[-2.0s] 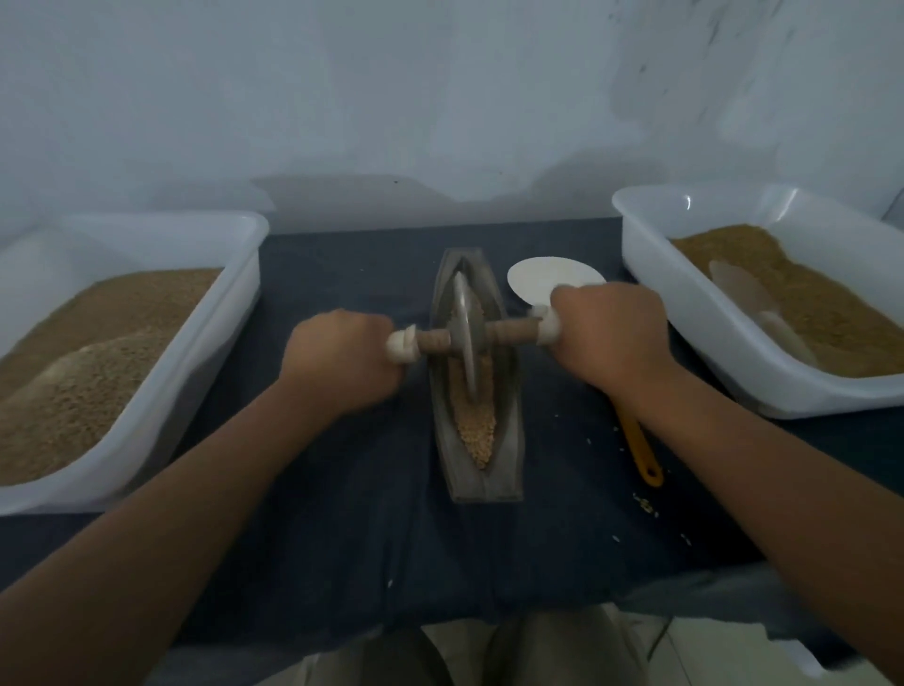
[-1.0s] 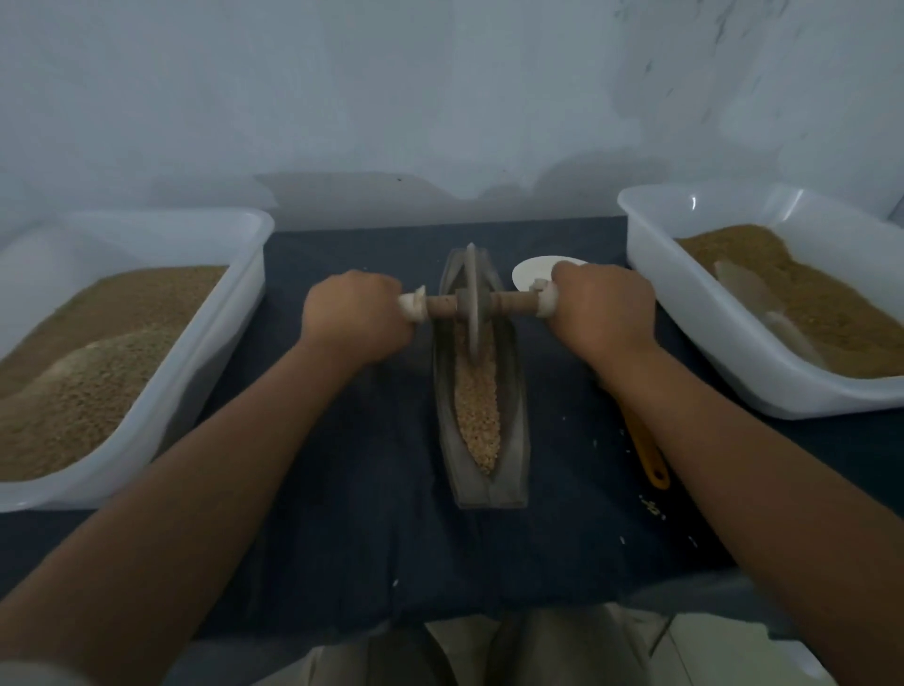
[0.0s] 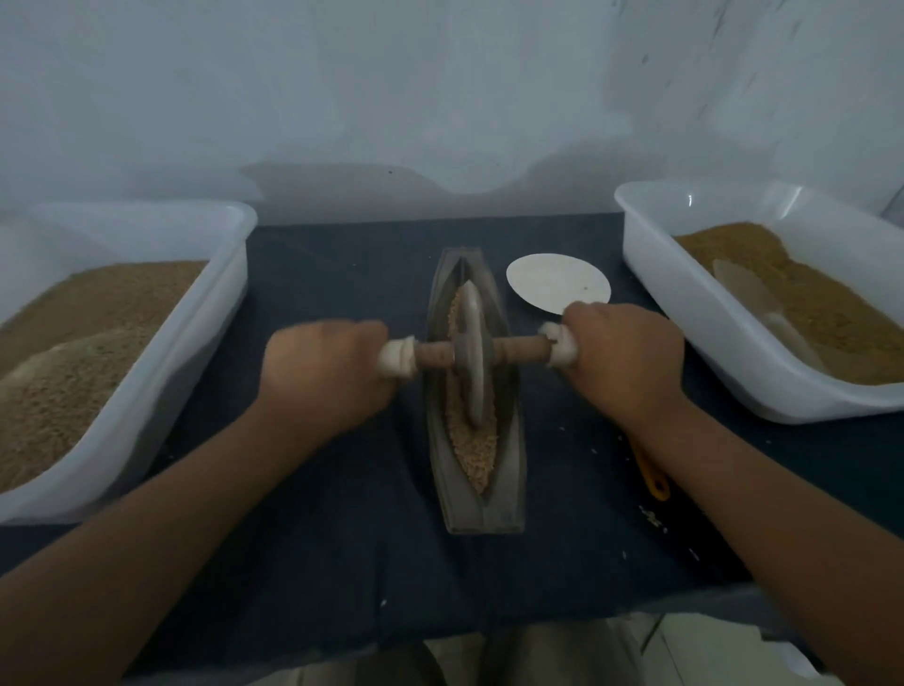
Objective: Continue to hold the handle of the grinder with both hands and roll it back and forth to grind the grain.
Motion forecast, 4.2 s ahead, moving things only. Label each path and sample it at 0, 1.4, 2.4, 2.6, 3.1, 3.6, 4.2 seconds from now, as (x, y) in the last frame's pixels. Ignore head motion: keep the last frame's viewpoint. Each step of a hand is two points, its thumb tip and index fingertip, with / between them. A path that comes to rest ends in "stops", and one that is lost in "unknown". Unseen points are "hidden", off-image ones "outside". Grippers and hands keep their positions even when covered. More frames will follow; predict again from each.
metal grinding wheel with wooden handle: (475, 352) (472, 297) (465, 353) (462, 293) (464, 296) (473, 335) (471, 324)
left hand: (388, 363)/(358, 371) (411, 297)/(375, 309) (382, 363)/(349, 377) (398, 304)/(376, 314) (399, 304)/(369, 314) (388, 341)/(359, 346) (388, 331)/(364, 339)
right hand: (546, 329)/(581, 347) (538, 290)/(565, 305) (562, 342)/(588, 351) (550, 286)/(565, 295) (555, 299)/(570, 306) (549, 328)/(576, 342) (545, 315)/(572, 332)

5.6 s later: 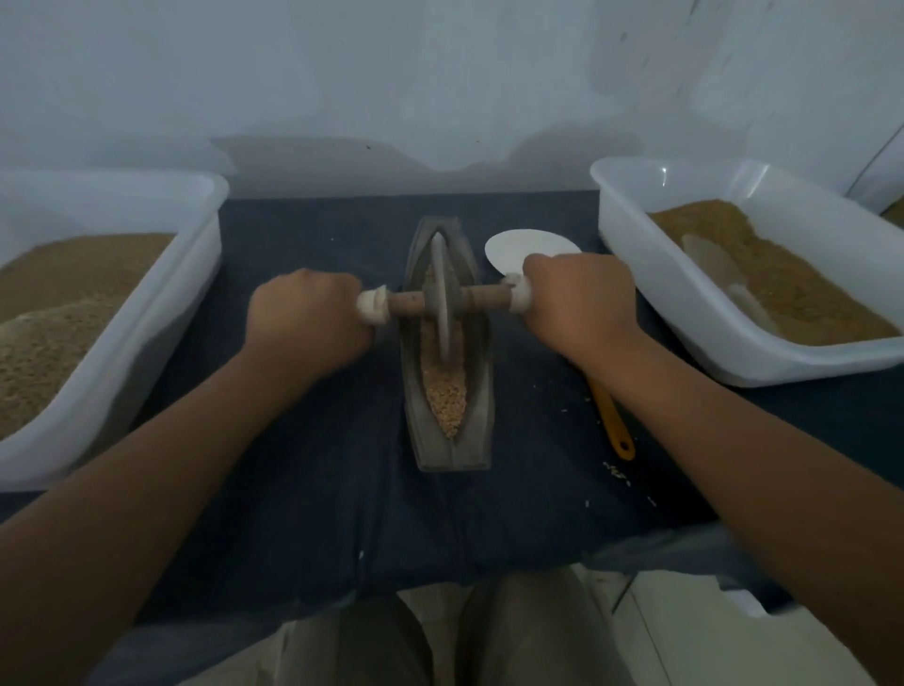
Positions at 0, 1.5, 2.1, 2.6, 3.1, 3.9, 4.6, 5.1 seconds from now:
metal grinding wheel with wooden handle: (444, 300) (446, 295) (452, 307) (452, 352) (450, 334) (448, 327) (451, 310) (466, 355)
left hand: (366, 310)/(336, 320) (370, 303)/(340, 312) (369, 306)/(343, 314) (353, 373)/(322, 372) (365, 344)/(329, 355) (374, 326)/(336, 345) (367, 311)/(342, 322) (356, 371)/(330, 361)
right hand: (520, 284)/(546, 300) (527, 284)/(544, 295) (521, 294)/(548, 309) (547, 347)/(567, 349) (540, 329)/(560, 336) (533, 316)/(557, 328) (526, 298)/(549, 316) (542, 369)/(562, 365)

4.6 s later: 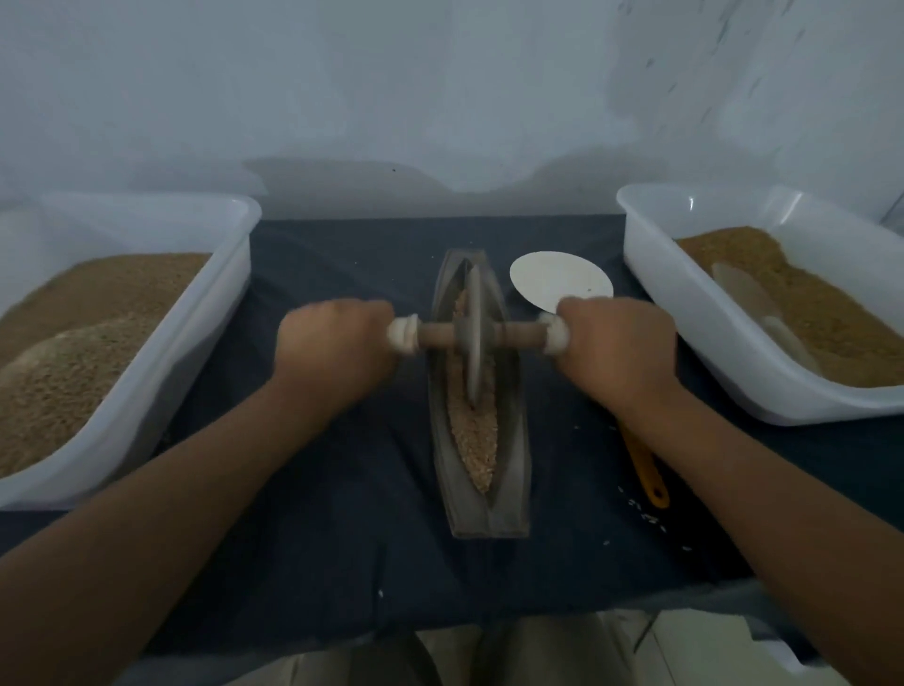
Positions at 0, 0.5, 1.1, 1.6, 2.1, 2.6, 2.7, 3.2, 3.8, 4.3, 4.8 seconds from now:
metal grinding wheel with wooden handle: (475, 335) (490, 382) (480, 379) (479, 359) (468, 313) (475, 286) (473, 306) (480, 291) (480, 294) (483, 330) (485, 377)
left hand: (391, 334)/(366, 345) (378, 395)/(354, 386) (377, 394)/(352, 390) (395, 366)/(360, 378) (396, 327)/(370, 336) (412, 293)/(379, 299) (403, 319)/(376, 328) (406, 298)/(380, 302) (407, 304)/(382, 306) (393, 337)/(371, 340) (382, 398)/(356, 396)
right hand: (551, 326)/(576, 344) (567, 398)/(588, 395) (568, 391)/(589, 385) (566, 362)/(589, 362) (554, 310)/(567, 319) (526, 283)/(554, 300) (543, 301)/(556, 315) (536, 287)/(559, 304) (536, 289)/(561, 308) (549, 319)/(574, 340) (571, 383)/(597, 383)

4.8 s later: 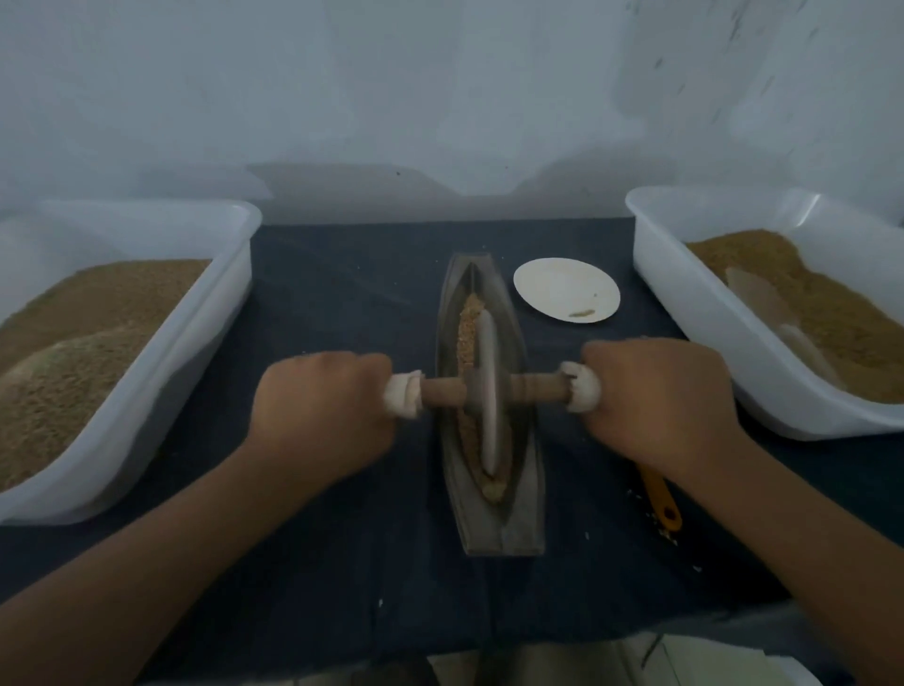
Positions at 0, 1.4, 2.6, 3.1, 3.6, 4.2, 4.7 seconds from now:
metal grinding wheel with wooden handle: (489, 390) (475, 306) (480, 307) (492, 370) (490, 392) (485, 389) (488, 358)
left hand: (382, 411)/(356, 410) (407, 308)/(379, 317) (406, 314)/(380, 320) (393, 381)/(360, 385) (386, 407)/(354, 405) (390, 400)/(352, 407) (391, 368)/(364, 372)
right hand: (579, 397)/(606, 398) (556, 309)/(570, 316) (541, 299)/(564, 321) (559, 365)/(590, 381) (570, 399)/(604, 398) (578, 382)/(605, 385) (559, 356)/(585, 368)

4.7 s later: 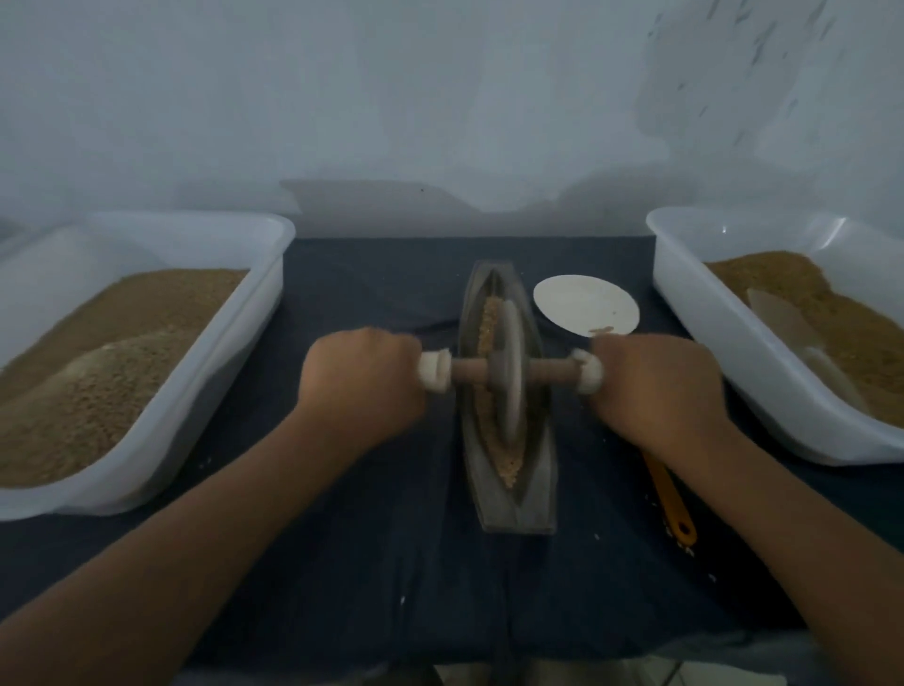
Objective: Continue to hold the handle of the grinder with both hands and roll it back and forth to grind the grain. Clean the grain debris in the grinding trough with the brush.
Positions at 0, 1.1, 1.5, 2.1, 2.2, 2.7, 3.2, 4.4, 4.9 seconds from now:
metal grinding wheel with wooden handle: (508, 371) (488, 384) (479, 367) (454, 339) (452, 337) (436, 323) (447, 325) (446, 312) (452, 316)
orange-handled brush: (664, 488) (664, 488) (664, 488) (676, 388) (696, 360) (532, 292) (517, 312) (532, 389) (531, 366)
left hand: (413, 377)/(388, 380) (423, 386)/(391, 411) (422, 377)/(396, 416) (404, 391)/(402, 398) (403, 393)/(400, 399) (391, 384)/(388, 390) (399, 386)/(401, 384) (395, 379)/(391, 385) (399, 382)/(400, 383)
right hand: (579, 370)/(605, 383) (585, 335)/(592, 264) (641, 407)/(679, 432) (659, 387)/(639, 376) (642, 340)/(646, 353) (520, 282)/(528, 296) (514, 294)/(526, 319) (524, 343)/(546, 374) (521, 326)/(540, 359)

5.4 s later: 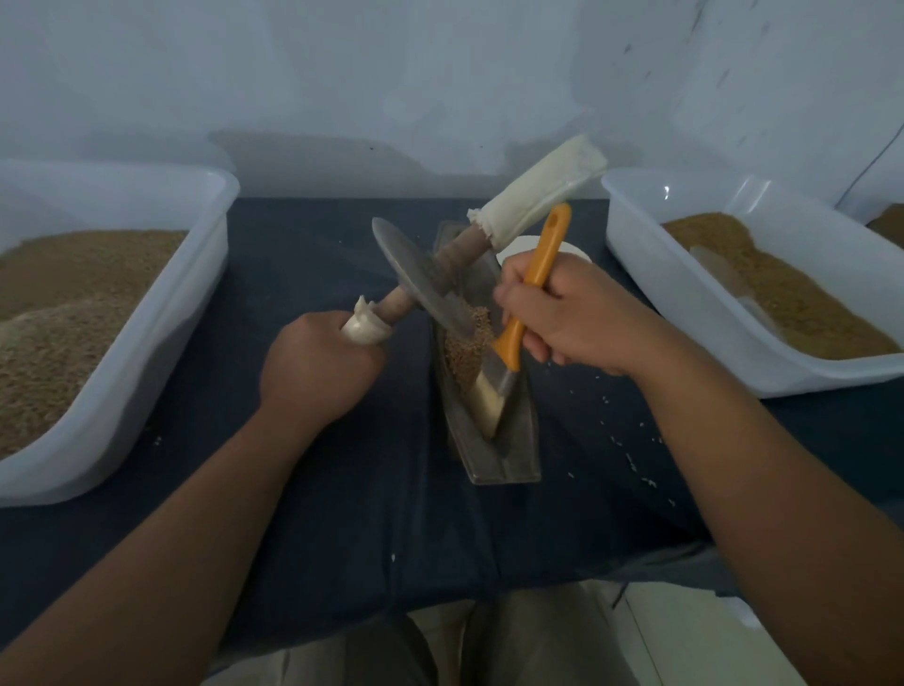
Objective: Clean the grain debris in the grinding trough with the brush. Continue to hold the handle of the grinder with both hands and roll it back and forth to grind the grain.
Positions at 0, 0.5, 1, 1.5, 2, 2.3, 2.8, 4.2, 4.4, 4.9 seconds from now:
metal grinding wheel with wooden handle: (425, 279) (427, 281) (439, 303) (460, 313) (474, 298) (478, 309) (461, 271) (472, 343) (465, 280) (476, 317)
orange-handled brush: (514, 328) (590, 303) (629, 363) (644, 378) stops
left hand: (373, 338)/(364, 354) (373, 345)/(366, 352) (377, 334)/(356, 364) (391, 330)/(364, 346) (410, 311)/(388, 303) (406, 321)/(379, 316) (410, 288)/(377, 292) (383, 367)/(359, 366) (399, 295)/(375, 296) (392, 332)/(369, 333)
right hand: (494, 286)/(516, 319) (577, 261)/(585, 297) (654, 411)/(600, 351) (579, 337)/(587, 257) (535, 310)/(544, 300) (537, 311)/(564, 327) (531, 273)/(551, 276) (547, 347)/(569, 350) (526, 279)/(544, 290) (535, 317)/(564, 328)

